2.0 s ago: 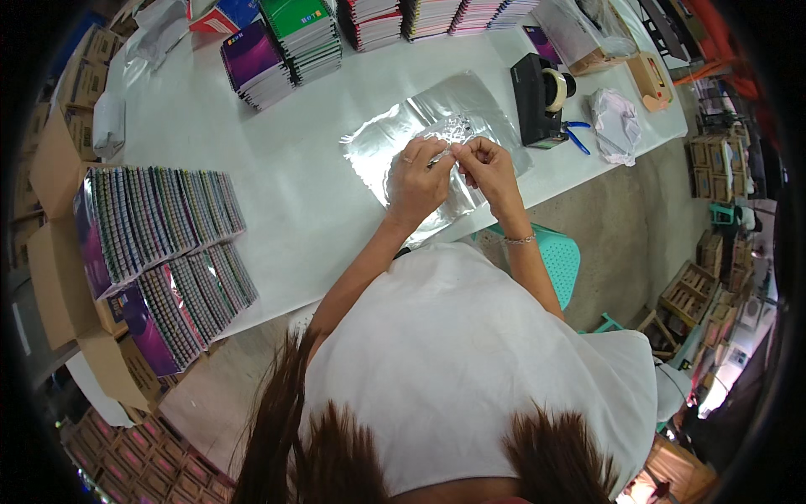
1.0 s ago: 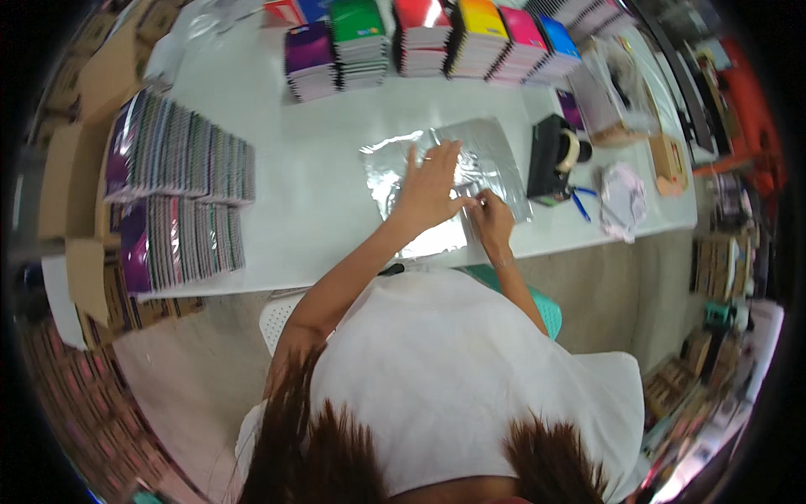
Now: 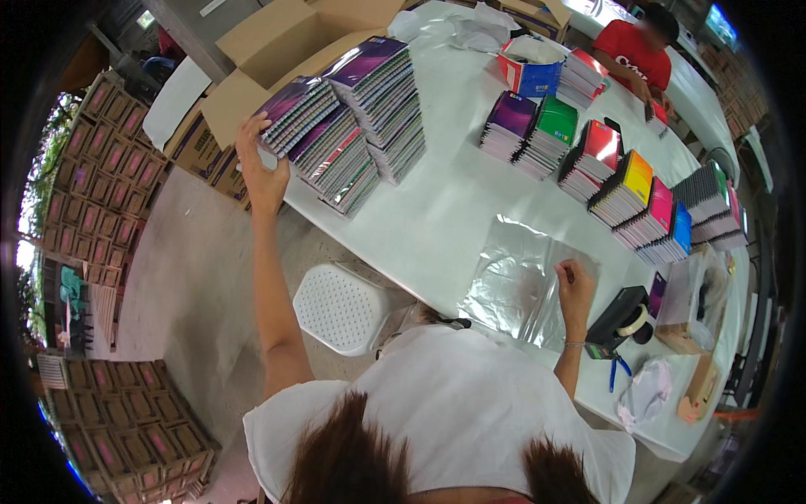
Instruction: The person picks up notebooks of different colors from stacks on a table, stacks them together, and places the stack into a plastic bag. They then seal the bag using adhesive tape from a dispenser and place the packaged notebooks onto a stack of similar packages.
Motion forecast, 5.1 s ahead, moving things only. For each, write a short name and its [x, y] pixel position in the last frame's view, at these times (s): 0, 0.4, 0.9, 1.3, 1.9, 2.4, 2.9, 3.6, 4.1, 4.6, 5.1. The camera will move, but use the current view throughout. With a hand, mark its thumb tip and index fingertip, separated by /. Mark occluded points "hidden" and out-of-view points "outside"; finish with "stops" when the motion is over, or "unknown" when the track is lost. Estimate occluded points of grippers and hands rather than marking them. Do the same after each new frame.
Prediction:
left hand: [277, 154]/[268, 122] [280, 163]/[274, 130] [299, 125]/[298, 102] [295, 124]/[288, 111] [321, 108]/[312, 106] [320, 116]/[312, 107] [321, 114]/[315, 108] [320, 126]/[313, 111] [321, 129]/[306, 110] [315, 134]/[295, 118] [444, 199]/[441, 187]
right hand: [559, 267]/[563, 269] [562, 277]/[566, 278] [580, 289]/[583, 286] [666, 257]/[665, 252] [659, 239]/[659, 242] [631, 246]/[632, 248] [554, 210]/[554, 209] [516, 190]/[517, 189] [499, 194]/[501, 193] [484, 198]/[485, 198] [579, 237]/[580, 234]

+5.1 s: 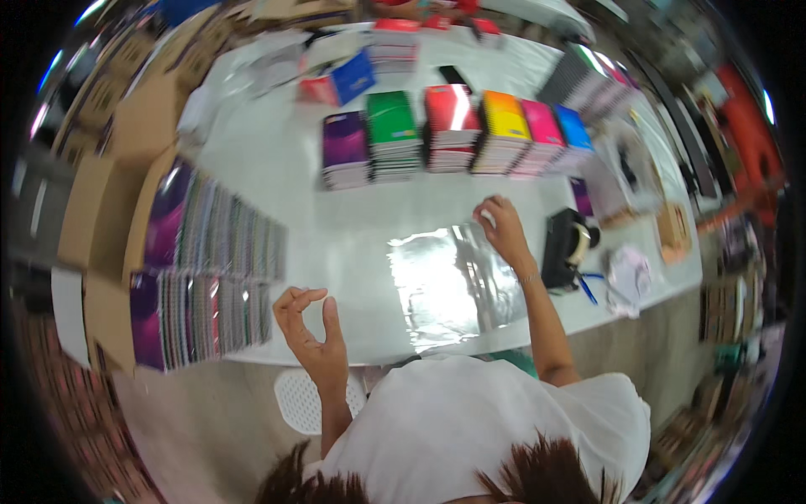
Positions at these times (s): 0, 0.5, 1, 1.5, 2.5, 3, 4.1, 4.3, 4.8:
blue spiral notebook: [573, 129] [574, 129] [568, 127] [594, 125] [523, 239] [481, 233] [469, 210] [475, 214] [470, 211]
pink spiral notebook: [542, 122] [542, 122] [542, 122] [542, 122] [543, 205] [460, 217] [452, 199] [459, 202] [453, 199]
yellow spiral notebook: [505, 116] [505, 116] [505, 116] [505, 116] [505, 116] [509, 117] [519, 58] [529, 99] [529, 109]
left hand: [333, 303]/[323, 295] [481, 296]/[478, 281] [489, 280]/[485, 266] [546, 173]/[535, 163] [484, 208]/[505, 213] [465, 215]/[452, 203] [419, 182]/[451, 182] [425, 184]/[457, 184] [417, 182]/[452, 180]
right hand: [483, 218]/[483, 214] [578, 140]/[584, 124] [568, 134]/[580, 120] [592, 135]/[597, 108] [555, 176]/[547, 167] [509, 141]/[505, 119] [551, 57]/[550, 53] [554, 96]/[555, 92] [547, 144]/[546, 133]

